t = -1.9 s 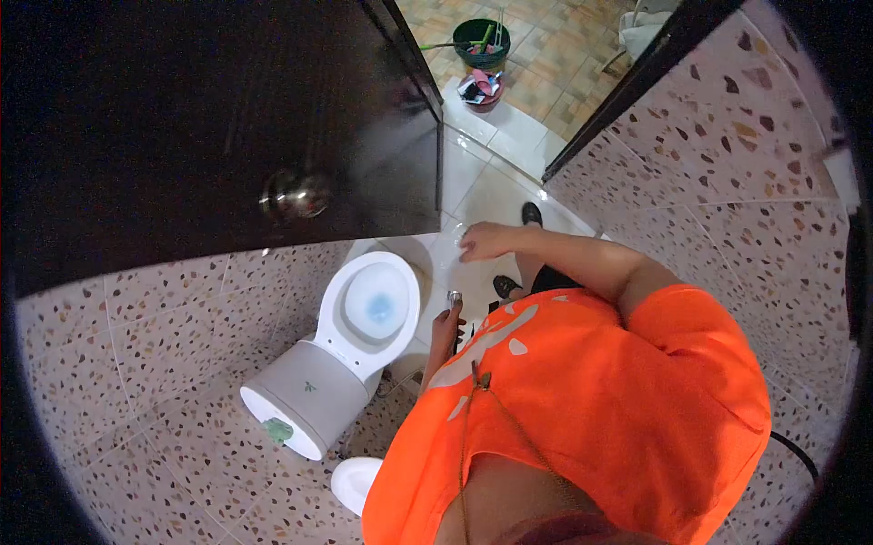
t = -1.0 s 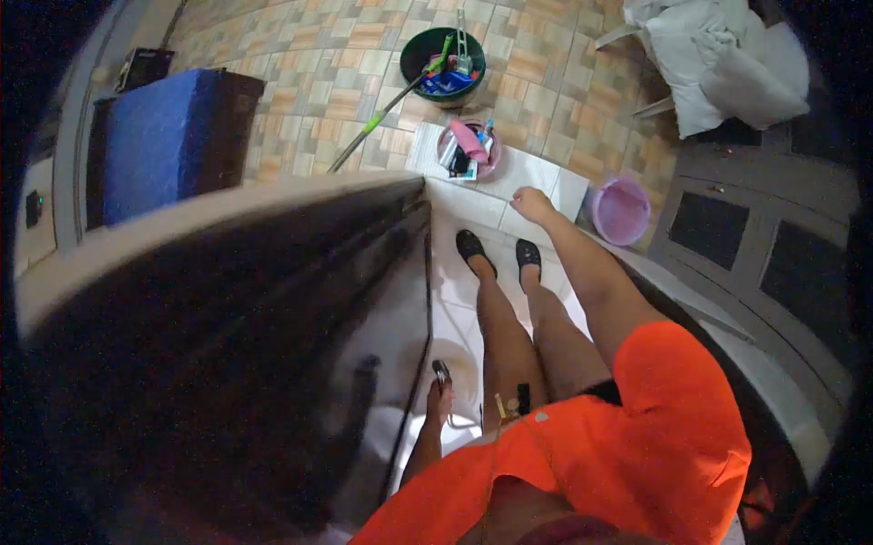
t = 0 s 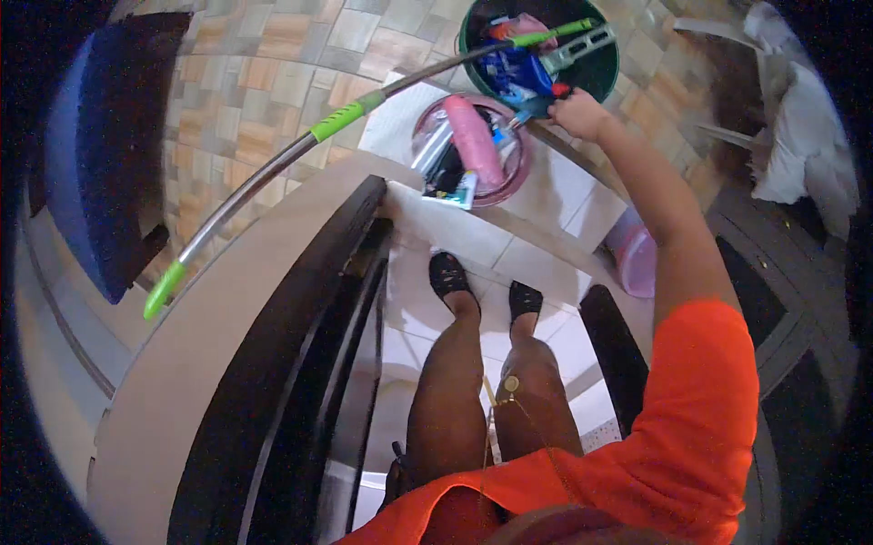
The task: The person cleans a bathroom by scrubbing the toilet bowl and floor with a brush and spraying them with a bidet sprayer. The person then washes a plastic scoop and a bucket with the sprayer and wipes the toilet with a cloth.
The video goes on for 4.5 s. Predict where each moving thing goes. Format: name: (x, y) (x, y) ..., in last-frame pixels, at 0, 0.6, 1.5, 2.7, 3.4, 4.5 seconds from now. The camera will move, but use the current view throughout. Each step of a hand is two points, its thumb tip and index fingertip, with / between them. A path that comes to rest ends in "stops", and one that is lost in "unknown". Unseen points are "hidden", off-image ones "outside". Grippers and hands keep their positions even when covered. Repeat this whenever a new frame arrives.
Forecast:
chrome bidet sprayer: hidden (420, 476) outside (490, 499) (494, 511) (455, 528)
light green toilet brush: (577, 49) (627, 119) (443, 525) hidden (487, 438) (425, 469)
dark green bucket of cleaning supplies: (537, 52) (556, 72) stops
left hand: (409, 443)/(408, 438) (429, 489)/(425, 478) outside (491, 504)/(496, 499) (498, 519)/(498, 511) (461, 534)/(459, 527)
right hand: (555, 122)/(561, 115) (696, 143)/(695, 143) (459, 515)/(459, 511) (471, 413)/(479, 404) (484, 449)/(487, 448) (430, 507)/(421, 497)

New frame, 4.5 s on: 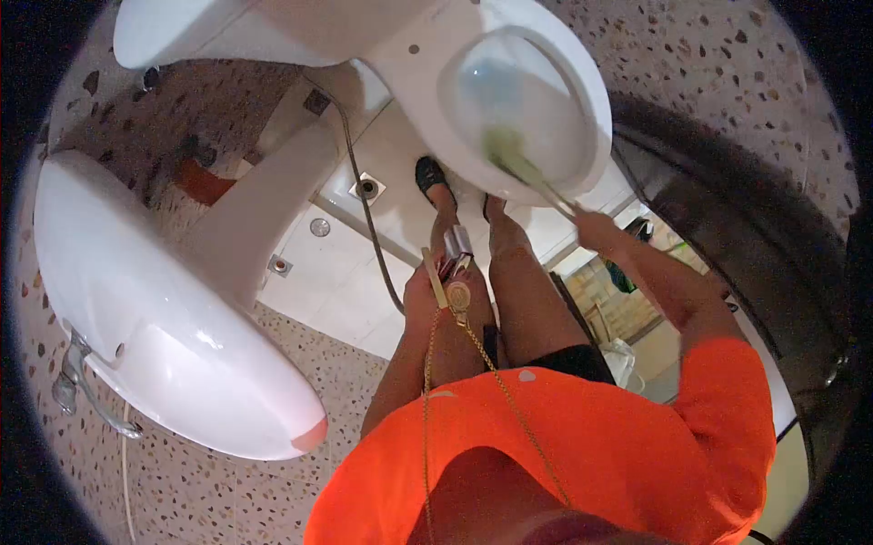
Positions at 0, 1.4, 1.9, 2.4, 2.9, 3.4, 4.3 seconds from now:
chrome bidet sprayer: (456, 253) (493, 223) (478, 221) (462, 238) (464, 238) (465, 241) (474, 226)
light green toilet brush: (529, 172) (510, 97) (515, 88) (572, 141) (540, 99) (500, 97) (503, 87)
left hand: (460, 279)/(446, 258) (504, 237)/(482, 226) (494, 241)/(472, 229) (477, 257)/(454, 244) (479, 260)/(456, 245) (482, 260)/(465, 247) (489, 245)/(467, 230)
right hand: (580, 227)/(576, 204) (552, 123)/(539, 101) (559, 108)/(557, 101) (607, 169)/(606, 152) (572, 136)/(572, 121) (496, 97)/(499, 117) (541, 111)/(544, 115)

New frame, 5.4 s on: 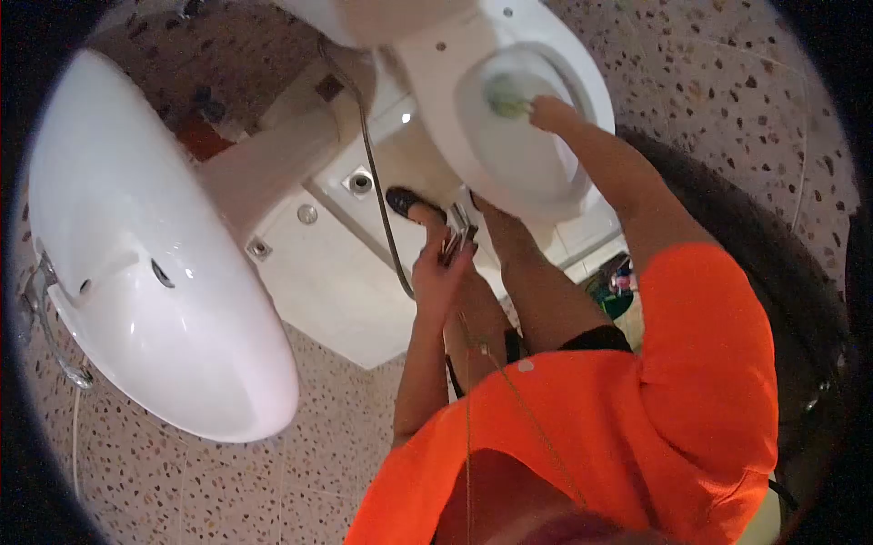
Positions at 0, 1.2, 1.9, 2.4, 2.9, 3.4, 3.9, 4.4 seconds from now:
chrome bidet sprayer: (458, 232) (463, 220) (465, 240) (486, 215) (463, 209) (487, 210) (475, 224) (462, 240)
light green toilet brush: (516, 105) (518, 100) (532, 111) (512, 103) (512, 98) (526, 130) (580, 142) (542, 145)
left hand: (470, 249)/(451, 236) (472, 237)/(456, 222) (474, 255)/(455, 238) (498, 235)/(474, 221) (476, 226)/(453, 215) (502, 228)/(476, 210) (487, 242)/(460, 226) (473, 256)/(449, 239)
right hand: (536, 120)/(538, 114) (538, 109)/(527, 97) (581, 147)/(573, 123) (540, 123)/(534, 113) (548, 125)/(540, 111) (555, 178)/(553, 150) (610, 179)/(612, 157) (571, 183)/(568, 168)

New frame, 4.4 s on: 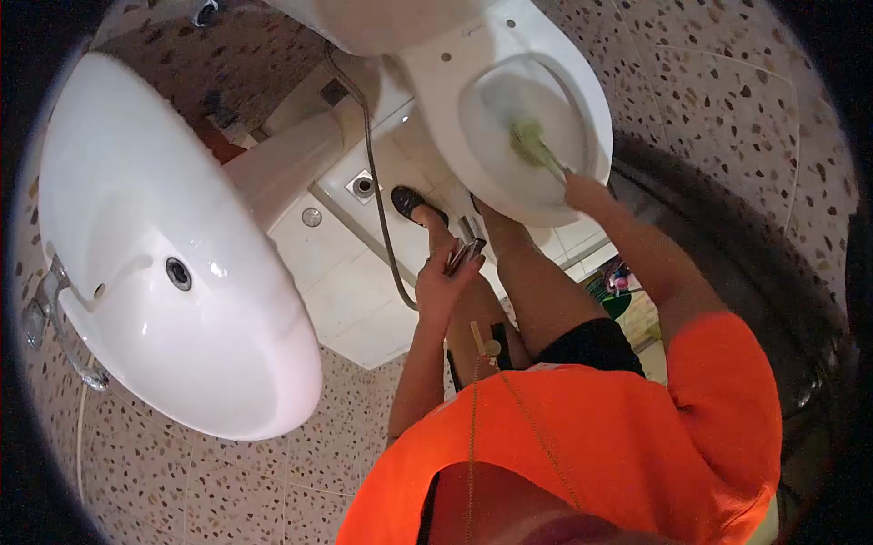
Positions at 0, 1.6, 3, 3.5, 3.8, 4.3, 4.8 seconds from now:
chrome bidet sprayer: (467, 245) (472, 234) (571, 344) (566, 331) (586, 318) (607, 324) (742, 302)
light green toilet brush: (542, 153) (555, 98) (559, 199) (569, 270) (577, 268) (589, 330) (588, 319)
left hand: (477, 261)/(454, 244) (486, 258)/(463, 245) (569, 366)/(559, 345) (561, 353)/(550, 337) (582, 337)/(572, 319) (606, 333)/(591, 333) (739, 313)/(721, 296)
right hand: (570, 189)/(567, 175) (547, 97)/(541, 101) (552, 224)/(543, 221) (558, 351)/(559, 332) (562, 331)/(559, 332) (573, 377)/(582, 361) (568, 362)/(569, 354)

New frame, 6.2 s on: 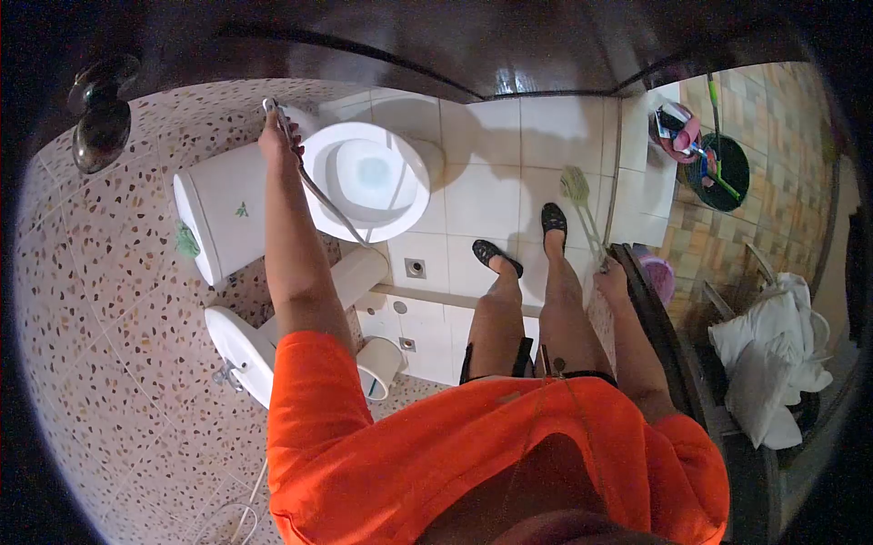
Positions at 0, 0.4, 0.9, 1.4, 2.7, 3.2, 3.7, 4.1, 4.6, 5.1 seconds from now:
chrome bidet sprayer: (277, 117) (261, 109) (284, 108) (302, 108) (480, 160) (507, 244) (456, 249) (459, 224) (449, 240) (452, 249)
light green toilet brush: (585, 213) (580, 218) (582, 218) (605, 220) (543, 190) (519, 187) (444, 155) (452, 164) (464, 223) (464, 226)
left hand: (272, 107)/(289, 120) (256, 102)/(274, 115) (273, 99)/(294, 108) (302, 101)/(314, 114) (488, 172)/(482, 181) (505, 257)/(497, 247) (457, 260)/(455, 256) (458, 236)/(459, 232) (449, 250)/(449, 248) (452, 259)/(451, 256)
right hand: (598, 272)/(604, 254) (596, 277)/(603, 260) (596, 277)/(602, 259) (603, 276)/(604, 269) (555, 241)/(561, 239) (550, 231)/(546, 217) (471, 184)/(472, 178) (478, 201)/(478, 191) (478, 265)/(481, 253) (475, 269)/(479, 256)

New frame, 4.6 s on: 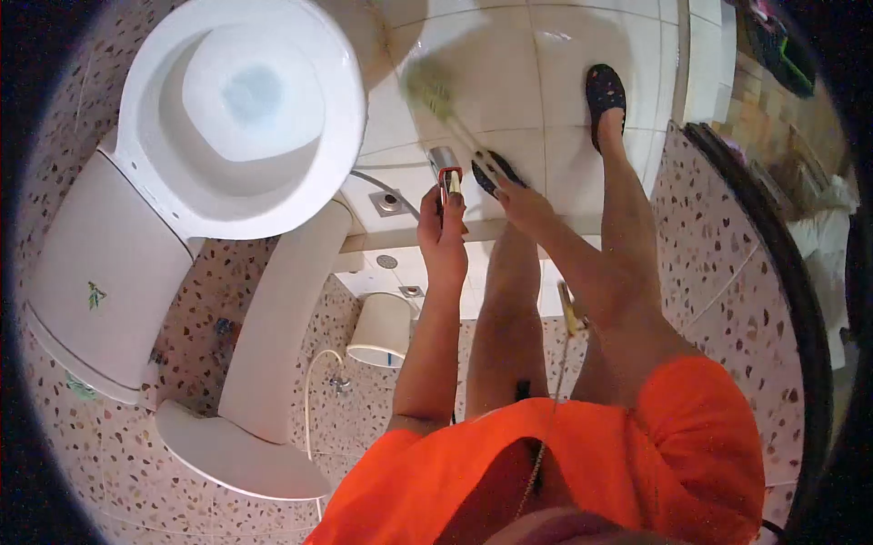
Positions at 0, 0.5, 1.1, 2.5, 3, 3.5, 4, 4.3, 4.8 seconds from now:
chrome bidet sprayer: (445, 174) (458, 193) (463, 192) (444, 262) (430, 262) (404, 262) (402, 267) (397, 266) (424, 253)
light green toilet brush: (453, 120) (458, 126) (405, 75) (440, 83) (397, 90) (351, 120) (366, 98) (340, 124) (456, 41)
left hand: (453, 201)/(449, 190) (466, 220)/(458, 207) (465, 222)/(453, 202) (461, 283)/(441, 264) (446, 282)/(431, 268) (420, 280)/(407, 266) (416, 286)/(406, 270) (409, 282)/(399, 268) (437, 276)/(431, 254)
right hand: (502, 191)/(502, 167) (503, 205)/(503, 177) (469, 184)/(476, 179) (505, 84)/(529, 62) (462, 89)/(488, 69) (412, 112)/(435, 91) (418, 95)/(434, 75) (393, 120)/(417, 101) (535, 50)/(568, 33)

